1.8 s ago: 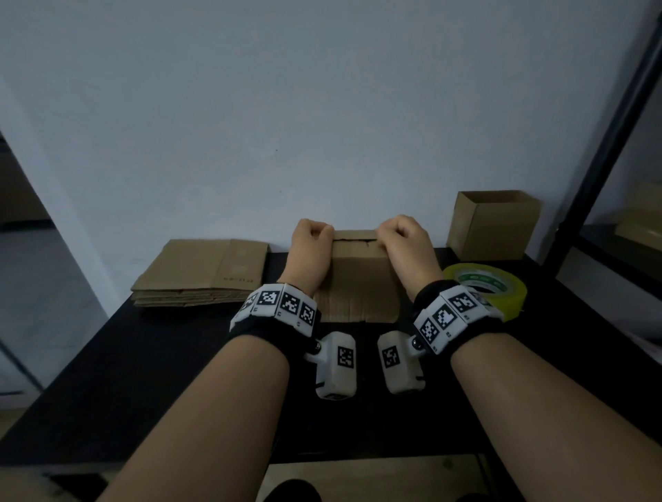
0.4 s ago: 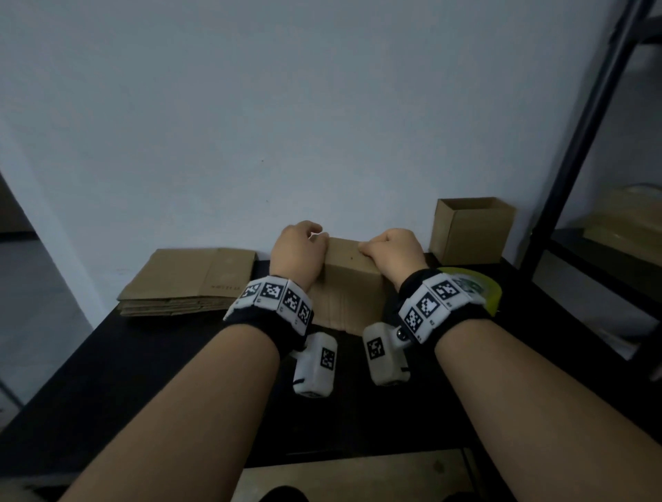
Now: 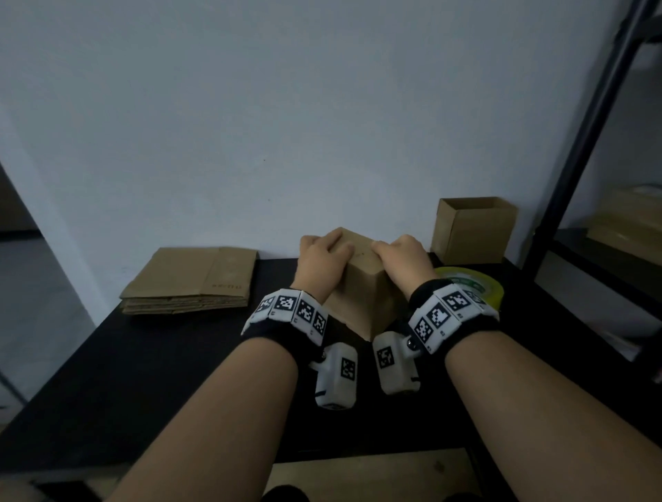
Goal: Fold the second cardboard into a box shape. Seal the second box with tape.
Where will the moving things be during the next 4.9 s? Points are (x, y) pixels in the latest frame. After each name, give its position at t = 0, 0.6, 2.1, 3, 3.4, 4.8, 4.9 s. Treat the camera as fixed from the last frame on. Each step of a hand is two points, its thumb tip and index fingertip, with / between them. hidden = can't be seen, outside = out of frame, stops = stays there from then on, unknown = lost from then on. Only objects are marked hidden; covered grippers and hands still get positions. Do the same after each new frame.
small brown cardboard box: (360, 284) (363, 283) (375, 274) (376, 281) stops
yellowish roll of packing tape: (471, 287) (471, 287) (456, 293) (464, 268) (471, 272) (454, 301) (458, 309)
left hand: (349, 243)/(342, 230) (341, 240)/(345, 227) (362, 250)/(365, 229) (416, 227)/(409, 213) (425, 232)/(426, 237) (380, 190)/(378, 200) (384, 193)/(382, 202)
right hand: (373, 241)/(378, 254) (373, 240)/(374, 259) (446, 297)/(454, 285) (442, 252)/(448, 244) (442, 252)/(444, 239) (425, 227)/(440, 261) (423, 234)/(440, 264)

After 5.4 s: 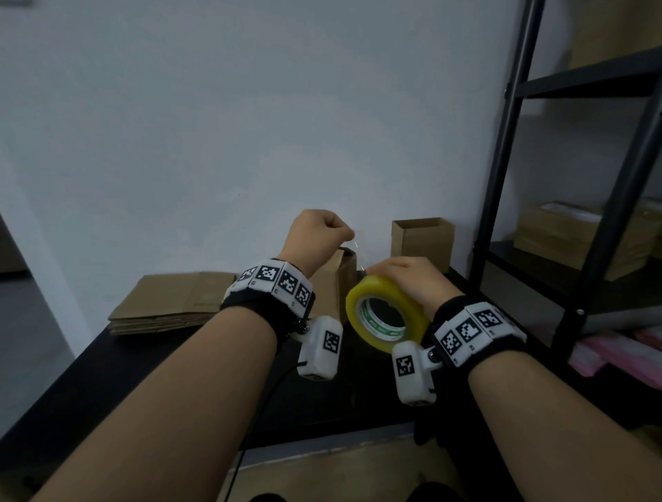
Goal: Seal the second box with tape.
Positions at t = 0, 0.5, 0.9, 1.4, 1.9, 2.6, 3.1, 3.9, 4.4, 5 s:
small brown cardboard box: (331, 285) (331, 285) (331, 285) (327, 283) (326, 291) (318, 293) stops
yellowish roll of packing tape: (386, 313) (388, 311) (388, 307) (381, 308) (383, 291) (345, 239) (337, 238) (336, 236) (327, 233) (323, 235)
left hand: (350, 231)/(349, 237) (347, 231)/(347, 234) (307, 243)/(316, 231) (309, 256)/(319, 248) (314, 260)/(325, 259) (309, 256)/(313, 256) (290, 187)/(290, 197) (286, 227)/(283, 235) (283, 255)/(283, 260) (293, 258)/(290, 266)
right hand: (372, 262)/(364, 269) (369, 262)/(367, 268) (369, 262)/(369, 270) (362, 265)/(363, 271) (363, 248)/(368, 251) (324, 200)/(331, 199) (314, 206)/(324, 201) (317, 184)/(334, 217) (316, 186)/(326, 210) (311, 189)/(322, 209)

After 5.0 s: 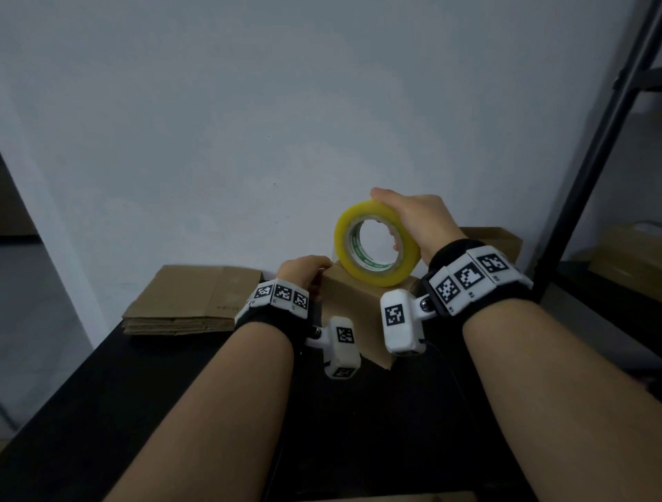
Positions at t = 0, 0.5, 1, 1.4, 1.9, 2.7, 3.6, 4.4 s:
small brown cardboard box: (358, 313) (357, 314) (359, 315) (364, 314) (369, 310) (370, 310) (373, 315) (343, 318)
yellowish roll of packing tape: (376, 244) (377, 245) (378, 243) (394, 251) (428, 277) (447, 327) (443, 329) (417, 313)
left hand: (334, 265)/(330, 275) (321, 263)/(335, 251) (333, 270)/(351, 254) (332, 269)/(344, 257) (332, 268)/(346, 257) (333, 268)/(342, 256) (386, 286)/(392, 280) (356, 273)/(350, 267)
right hand: (371, 189)/(380, 215) (370, 189)/(380, 214) (381, 180)/(379, 215) (380, 193)/(387, 220) (412, 236)/(427, 249) (430, 287)/(447, 304) (421, 286)/(437, 300) (411, 264)/(414, 282)

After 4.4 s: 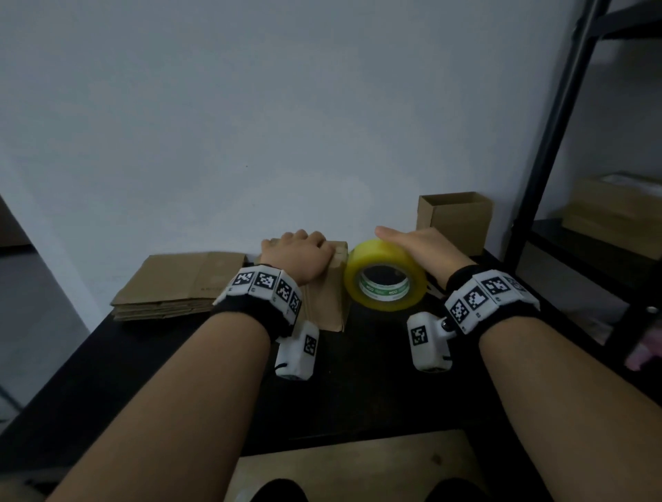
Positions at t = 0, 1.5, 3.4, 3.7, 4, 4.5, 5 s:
small brown cardboard box: (320, 289) (316, 289) (289, 282) stops
yellowish roll of packing tape: (385, 276) (382, 274) (398, 286) stops
black-handled scissors: hidden hidden (440, 295) (440, 295) (440, 295) (440, 295) (446, 277)
left hand: (327, 244)/(323, 240) (340, 252)/(310, 244) (346, 254)/(367, 243) (347, 254)/(366, 244) (346, 255)/(367, 243) (347, 254)/(367, 244) (349, 254)/(369, 250)
right hand: (374, 229)/(383, 249) (367, 240)/(389, 246) (448, 301)/(467, 289) (455, 311)/(465, 304) (454, 302)/(466, 297) (446, 308)/(469, 298) (440, 285)/(458, 299)

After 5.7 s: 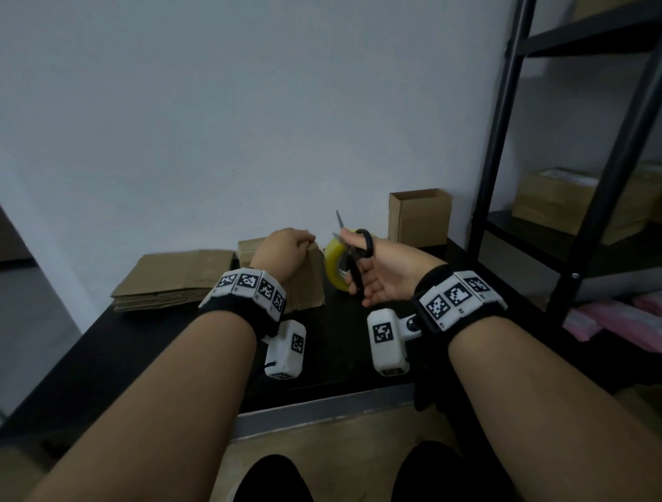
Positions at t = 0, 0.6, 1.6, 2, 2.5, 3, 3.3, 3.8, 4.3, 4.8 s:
small brown cardboard box: (288, 274) (287, 278) (289, 277) (287, 276) (271, 266) (282, 263) (279, 263) (275, 261) stops
yellowish roll of packing tape: (345, 264) (345, 264) (345, 264) (345, 264) (345, 264) (374, 250) (374, 251) (370, 254) stops
black-handled scissors: (352, 252) (335, 263) (341, 254) (348, 250) (371, 240) (387, 236) (389, 236) (407, 206) (414, 246) (413, 276)
left hand: (304, 240)/(313, 236) (302, 240)/(312, 238) (300, 242)/(314, 240) (317, 243)/(313, 246) (339, 249)/(329, 241) (359, 254)/(341, 247) (359, 257)/(340, 246) stops
right hand: (340, 232)/(344, 284) (326, 238)/(325, 291) (332, 236)/(338, 264) (339, 230)/(348, 263) (363, 221)/(367, 249) (382, 219)/(384, 244) (387, 216)/(386, 242) (409, 188)/(404, 218) (398, 256)/(420, 275) (412, 285)/(440, 276)

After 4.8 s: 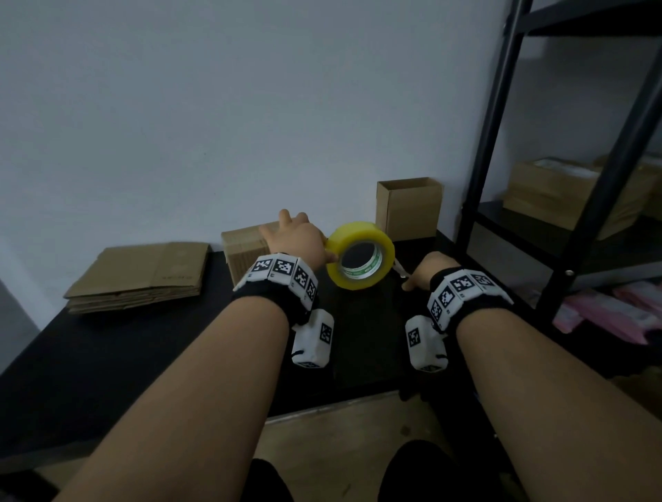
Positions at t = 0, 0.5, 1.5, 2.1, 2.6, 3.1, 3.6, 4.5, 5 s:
small brown cardboard box: (252, 256) (253, 255) (258, 263) (275, 268) (275, 274) (278, 273) (280, 271) (268, 254) (284, 275)
yellowish roll of packing tape: (359, 256) (357, 257) (375, 261) (377, 281) (393, 269) stops
left hand: (340, 255)/(321, 244) (341, 257)/(323, 248) (307, 256)/(312, 200) (273, 224)/(282, 213) (279, 230)/(286, 222) (278, 230)/(288, 220) (262, 231)/(266, 208) (226, 240)/(237, 238) (238, 257)/(244, 267)
right hand: (401, 283)/(430, 272) (372, 255)/(377, 218) (398, 269)/(400, 248) (380, 268)/(384, 267) (308, 235)/(311, 251) (307, 251)/(305, 266) (297, 225)/(302, 237) (309, 233)/(309, 248) (324, 246)/(328, 252)

